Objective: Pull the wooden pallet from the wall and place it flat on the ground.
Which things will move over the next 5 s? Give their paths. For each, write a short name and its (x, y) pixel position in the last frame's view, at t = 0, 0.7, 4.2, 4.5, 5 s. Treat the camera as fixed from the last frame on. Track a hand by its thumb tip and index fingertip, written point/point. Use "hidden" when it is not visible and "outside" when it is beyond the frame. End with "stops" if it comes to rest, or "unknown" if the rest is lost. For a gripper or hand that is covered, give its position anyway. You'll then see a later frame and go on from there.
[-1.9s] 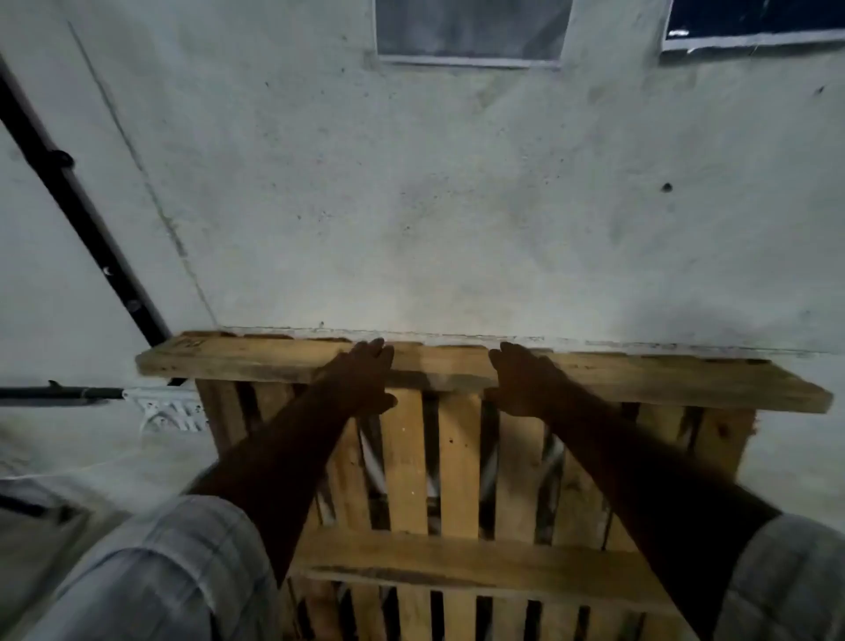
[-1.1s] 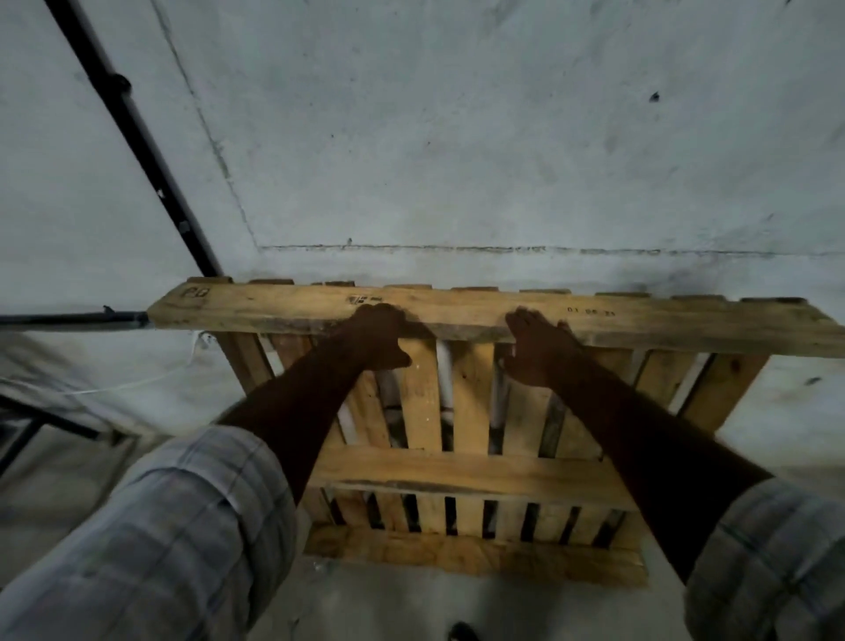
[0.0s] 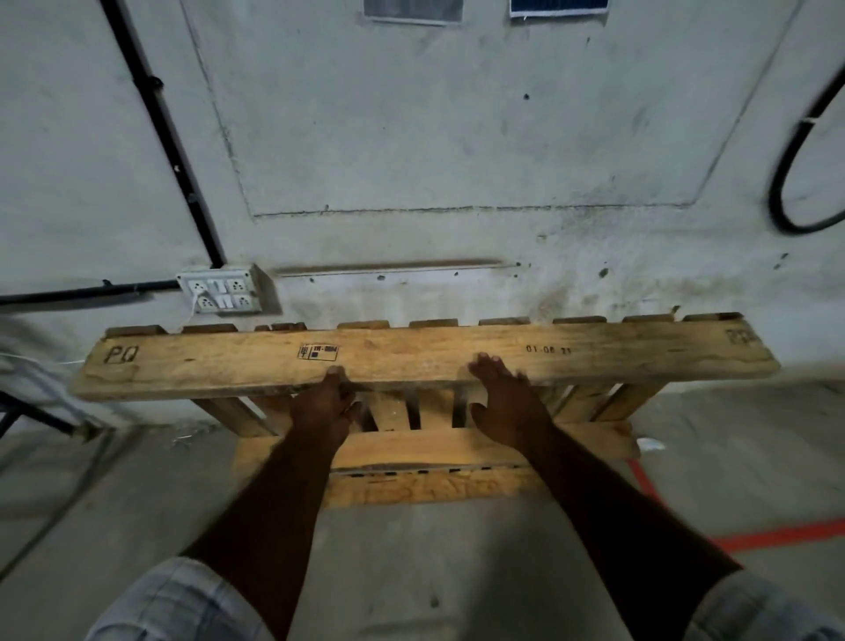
wooden pallet: (433, 420) (474, 555) outside stops
left hand: (340, 369)/(342, 370) (329, 549)/(340, 555) outside outside outside
right hand: (471, 404)/(470, 359) (551, 502)/(546, 513) outside outside outside

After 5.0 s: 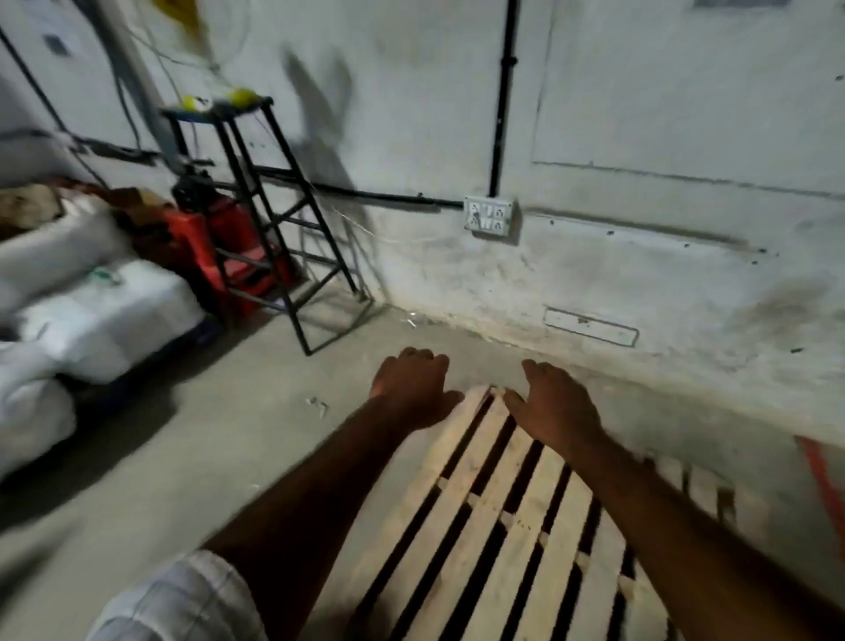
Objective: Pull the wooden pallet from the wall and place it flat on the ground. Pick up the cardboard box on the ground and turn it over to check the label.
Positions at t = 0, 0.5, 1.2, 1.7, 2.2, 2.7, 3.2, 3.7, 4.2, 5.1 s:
left hand: (461, 394)/(439, 367) (160, 543)/(120, 547) outside outside outside outside unknown
right hand: (502, 388)/(525, 362) (199, 488)/(212, 441) outside outside outside outside outside unknown

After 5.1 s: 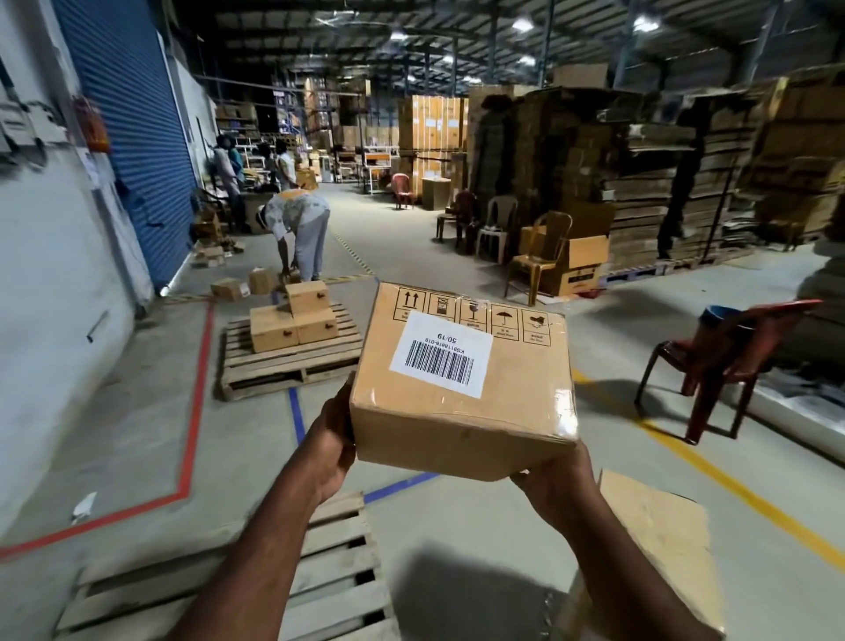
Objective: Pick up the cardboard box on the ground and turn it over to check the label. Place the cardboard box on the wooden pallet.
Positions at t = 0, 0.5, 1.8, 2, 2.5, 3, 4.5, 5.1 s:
cardboard box with white labels: (463, 381) (454, 377) (376, 436) (362, 457) (333, 457) (138, 529) (134, 580) (134, 617)
left hand: (360, 389)/(382, 397) (346, 390)/(372, 406) (252, 405)/(349, 407) (258, 408)/(305, 406) (212, 471)/(240, 468) (17, 464)/(68, 497) (97, 589)/(98, 580) outside/(103, 639)
right hand: (541, 418)/(522, 403) (536, 413)/(516, 400) (409, 346)/(383, 367) (378, 353)/(359, 372) (399, 396)/(417, 372) (241, 454)/(243, 452) (174, 572)/(179, 571) (161, 625)/(174, 627)

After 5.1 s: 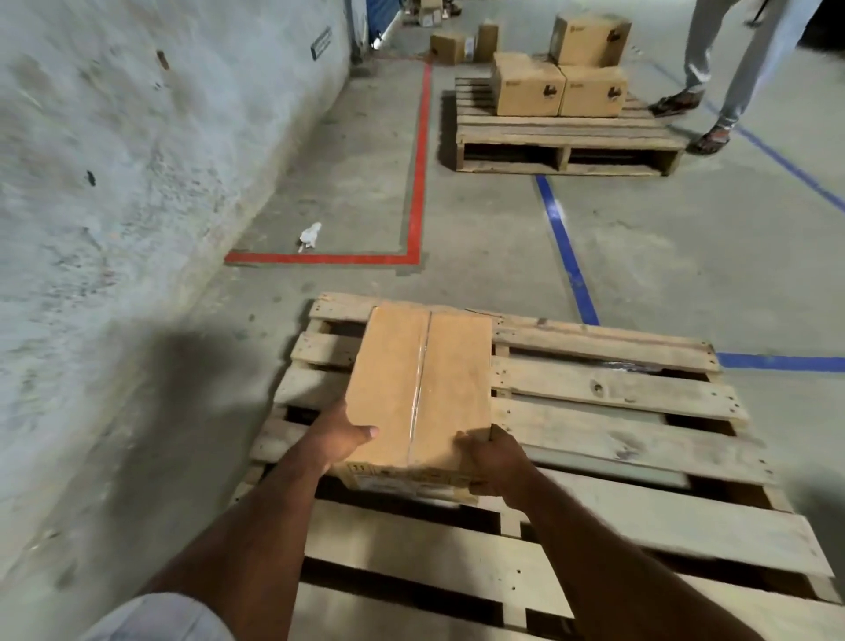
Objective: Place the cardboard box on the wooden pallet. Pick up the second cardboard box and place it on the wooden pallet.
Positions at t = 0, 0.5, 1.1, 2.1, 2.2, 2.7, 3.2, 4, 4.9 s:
cardboard box with white labels: (419, 399) (418, 400) (419, 399) (419, 397) (419, 397) (453, 377) stops
left hand: (378, 433)/(363, 406) (373, 422)/(357, 394) (372, 418)/(348, 389) (375, 429)/(358, 397) (375, 428)/(356, 397) (438, 356)/(417, 326) unknown
right hand: (454, 430)/(465, 439) (456, 434)/(454, 442) (455, 434)/(463, 443) (466, 434)/(469, 436) (464, 449)/(479, 429) (516, 351)/(530, 356) unknown

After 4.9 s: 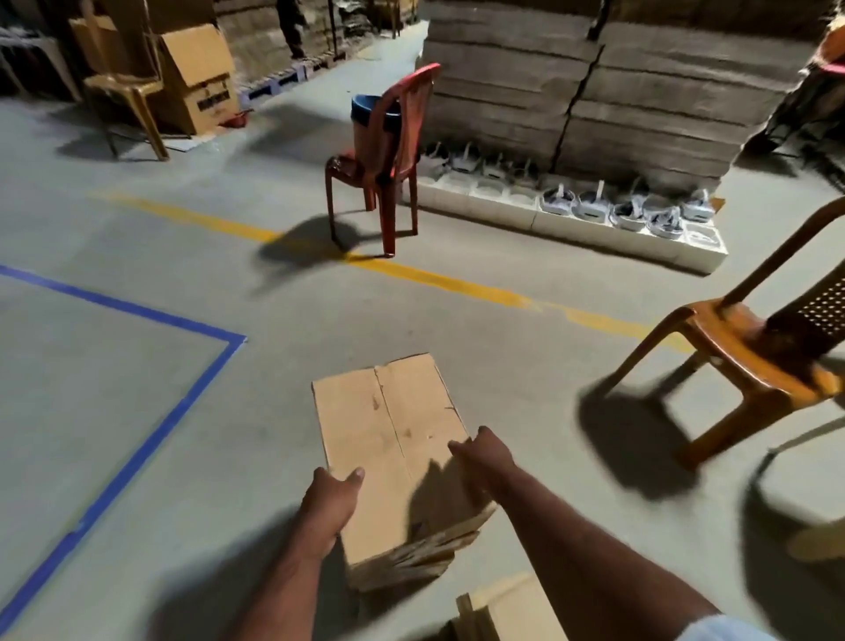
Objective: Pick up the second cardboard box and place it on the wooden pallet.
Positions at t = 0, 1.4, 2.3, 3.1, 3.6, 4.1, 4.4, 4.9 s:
cardboard box with white labels: (399, 456) (21, 313) outside outside outside outside outside outside
right hand: (448, 446)/(470, 448) (197, 121)/(77, 124) outside outside outside outside outside outside

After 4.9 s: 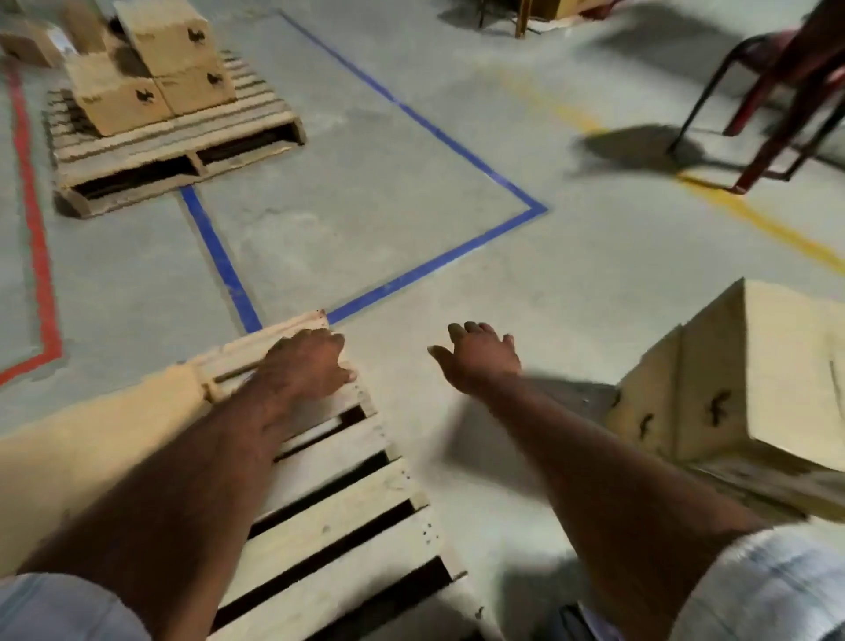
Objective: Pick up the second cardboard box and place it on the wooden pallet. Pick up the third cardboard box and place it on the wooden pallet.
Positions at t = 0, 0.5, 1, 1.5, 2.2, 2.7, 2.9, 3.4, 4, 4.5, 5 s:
cardboard box with white labels: (759, 390) (759, 390) (793, 376) outside (531, 159) outside outside outside outside outside outside
left hand: (355, 371)/(336, 341) (803, 365)/(729, 351) outside/(812, 367) outside unknown
right hand: (433, 344)/(452, 338) outside outside outside outside unknown

